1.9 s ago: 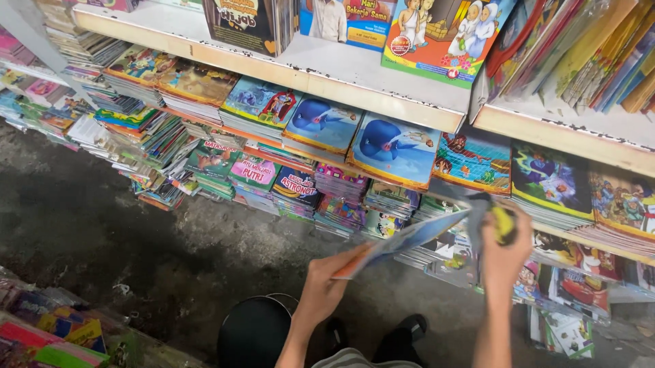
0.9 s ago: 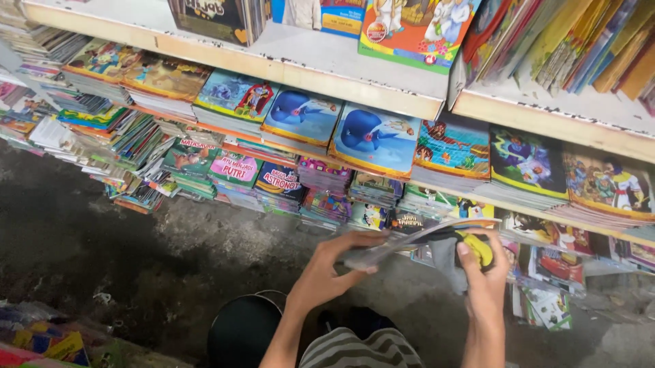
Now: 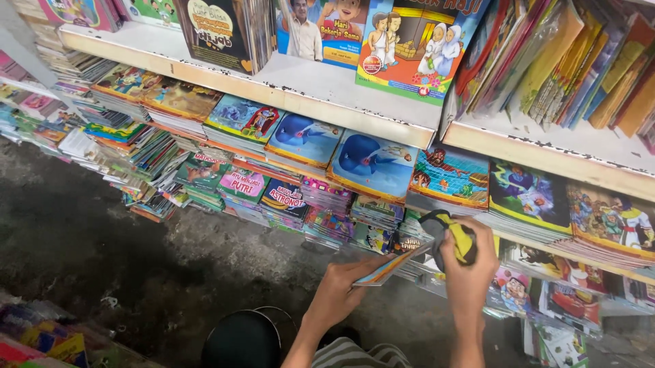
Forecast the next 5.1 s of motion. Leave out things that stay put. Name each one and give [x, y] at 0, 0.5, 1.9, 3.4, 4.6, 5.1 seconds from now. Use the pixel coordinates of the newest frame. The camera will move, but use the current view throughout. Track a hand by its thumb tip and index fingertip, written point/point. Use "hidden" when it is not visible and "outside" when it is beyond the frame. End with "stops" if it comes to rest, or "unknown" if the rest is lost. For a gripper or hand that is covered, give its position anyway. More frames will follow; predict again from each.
blue whale picture book: [397, 263] [413, 262] [427, 276] [434, 269] [405, 286] [419, 276]
gray and yellow cloth: [450, 238] [487, 242] [487, 267] [489, 248] [453, 282] [453, 294]
left hand: [362, 281]/[390, 254] [383, 279]/[396, 262] [407, 289]/[423, 264] [385, 283]/[394, 266] [388, 296]/[412, 275] [393, 306]/[418, 281]
right hand: [450, 236]/[455, 222] [482, 241]/[492, 227] [484, 262]/[488, 246] [499, 237]/[497, 236] [446, 277]/[450, 261] [449, 292]/[450, 278]

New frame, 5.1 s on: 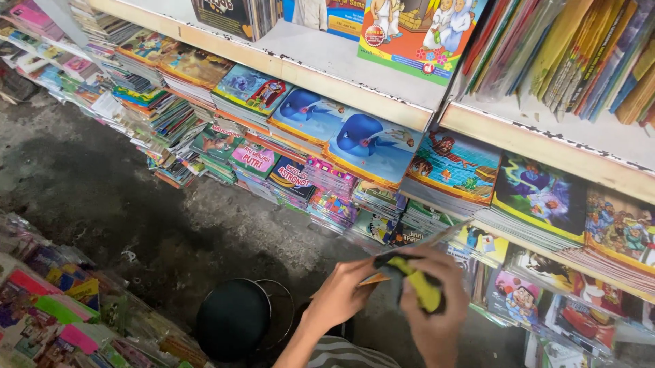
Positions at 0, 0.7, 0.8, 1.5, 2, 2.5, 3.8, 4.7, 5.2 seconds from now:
blue whale picture book: [394, 264] [381, 251] [386, 255] [372, 253] [351, 240] [318, 244] [312, 205] [437, 254] [497, 227]
gray and yellow cloth: [413, 281] [448, 259] [444, 259] [420, 261] [420, 220] [377, 238] [326, 257] [474, 271] [541, 277]
left hand: [363, 290]/[391, 268] [352, 269]/[355, 262] [360, 277]/[364, 271] [337, 277]/[362, 248] [303, 256]/[326, 238] [290, 235]/[312, 232] [285, 259]/[310, 245] [380, 290]/[406, 277] [468, 285]/[443, 229]
right hand: [409, 278]/[413, 265] [456, 251]/[450, 234] [448, 248]/[446, 239] [411, 256]/[413, 245] [419, 216]/[426, 206] [359, 256]/[375, 216] [324, 276]/[329, 242] [480, 297]/[488, 260] [514, 285]/[542, 251]

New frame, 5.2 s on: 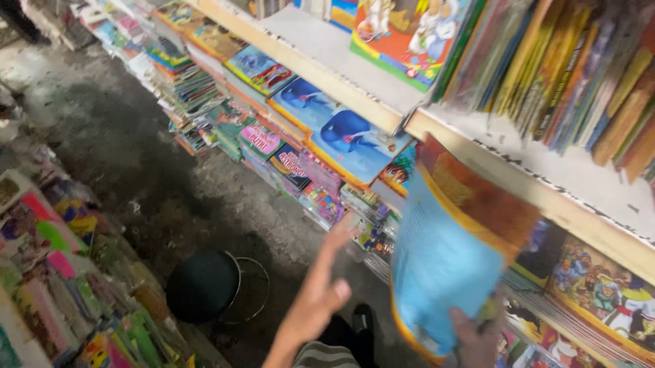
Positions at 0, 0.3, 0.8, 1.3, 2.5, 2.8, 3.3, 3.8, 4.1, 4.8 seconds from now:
blue whale picture book: [455, 250] [354, 227] [359, 232] [359, 243] [214, 175] [230, 192] [241, 156] [253, 158] [227, 154] [255, 165]
gray and yellow cloth: [485, 312] [366, 289] [329, 302] [327, 273] [285, 172] [303, 196] [322, 228] [206, 213] [272, 173] [268, 223]
left hand: [344, 287]/[358, 232] [371, 345]/[382, 243] outside/[413, 278] [328, 290]/[354, 281] [194, 207]/[209, 175] [207, 185]/[210, 186] [194, 131]/[197, 115] [221, 190]/[259, 204] [186, 187]/[251, 159] [219, 179]/[254, 149]
right hand: [454, 313]/[495, 286] [363, 322]/[357, 277] [325, 324]/[318, 297] [314, 290]/[322, 262] [283, 177]/[285, 152] [289, 190]/[316, 178] [307, 227]/[320, 218] [196, 221]/[207, 206] [263, 170]/[280, 160] [260, 218]/[268, 217]

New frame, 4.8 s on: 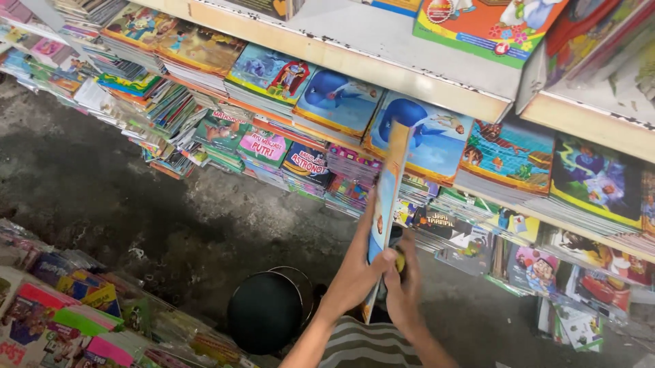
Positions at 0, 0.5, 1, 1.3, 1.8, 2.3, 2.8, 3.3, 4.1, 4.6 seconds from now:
blue whale picture book: [385, 210] [418, 218] [427, 207] [416, 183] [425, 166] [422, 162] [427, 154] stops
gray and yellow cloth: [395, 262] [444, 277] [491, 253] [481, 236] [411, 218] [394, 192] [384, 181] [345, 173] [340, 169] [340, 161]
left hand: [392, 247]/[372, 190] [412, 246]/[404, 204] [379, 225]/[370, 204] [371, 195]/[363, 177] [373, 196]/[377, 154] [368, 181]/[378, 150] [373, 166]/[378, 152] [324, 150]/[333, 130] [321, 152]/[330, 136] [322, 143]/[326, 137]
right hand: [390, 260]/[384, 253] [423, 278]/[427, 254] [478, 250]/[492, 226] [476, 226]/[474, 212] [398, 223]/[416, 203] [389, 192]/[406, 186] [378, 184]/[390, 171] [345, 181]/[346, 166] [334, 170]/[342, 159] [340, 165]/[340, 153]

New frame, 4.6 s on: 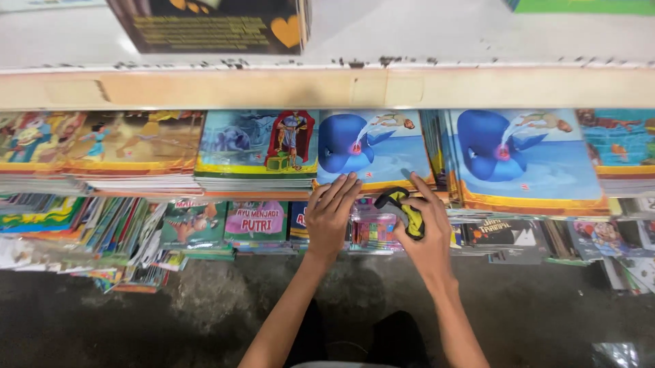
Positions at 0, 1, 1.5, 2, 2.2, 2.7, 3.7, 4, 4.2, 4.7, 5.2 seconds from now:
blue whale picture book: [372, 146] [382, 256] [381, 284] [351, 280] [345, 274] [345, 292] [359, 291] [419, 320] [375, 296] [389, 312] [370, 306]
gray and yellow cloth: [403, 212] [425, 340] [432, 363] [410, 358] [421, 354] outside [359, 354] [390, 358] [352, 357] [378, 318] [349, 315]
left hand: [355, 191]/[362, 181] [313, 256]/[361, 235] [335, 270]/[378, 254] [318, 290]/[352, 280] [311, 302]/[345, 292] [342, 321]/[378, 311] [311, 304]/[348, 294] [372, 333]/[400, 326] [349, 309]/[374, 298] [351, 310]/[380, 310] [332, 309]/[364, 291]
right hand: [403, 216]/[400, 201] [414, 324]/[435, 335] outside/[437, 352] [405, 359]/[409, 351] [424, 356]/[456, 340] outside outside/[357, 356] outside/[399, 353] outside/[340, 364] [368, 322]/[384, 306] [349, 347]/[335, 320]

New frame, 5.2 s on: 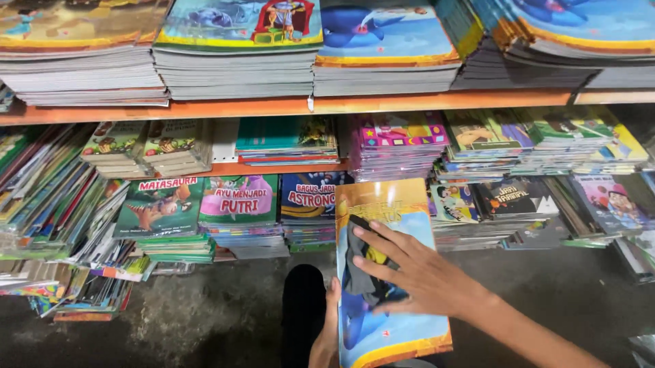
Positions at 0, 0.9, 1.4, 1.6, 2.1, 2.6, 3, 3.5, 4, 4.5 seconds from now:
blue whale picture book: [391, 271] [379, 254] [374, 246] [355, 253] [351, 253] [349, 254] [344, 243] [372, 249] [399, 271] [388, 292]
gray and yellow cloth: [370, 261] [353, 329] [366, 344] [414, 294] [416, 290] [420, 289] [372, 339] [347, 353] [383, 332] [439, 282]
left hand: [342, 279]/[379, 262] [324, 289]/[353, 284] [307, 286]/[350, 259] [304, 285]/[337, 254] [312, 295]/[355, 264] [297, 287]/[339, 255] [317, 296]/[341, 285] [312, 298]/[346, 277] [358, 319]/[350, 327] [355, 321]/[380, 323]
right hand: [371, 315]/[354, 260] [340, 350]/[350, 300] [350, 351]/[361, 327] [402, 292]/[422, 278] [412, 293]/[420, 278] [417, 294]/[424, 275] [360, 349]/[360, 332] [334, 358]/[335, 340] [376, 331]/[381, 317] [430, 275]/[442, 262]

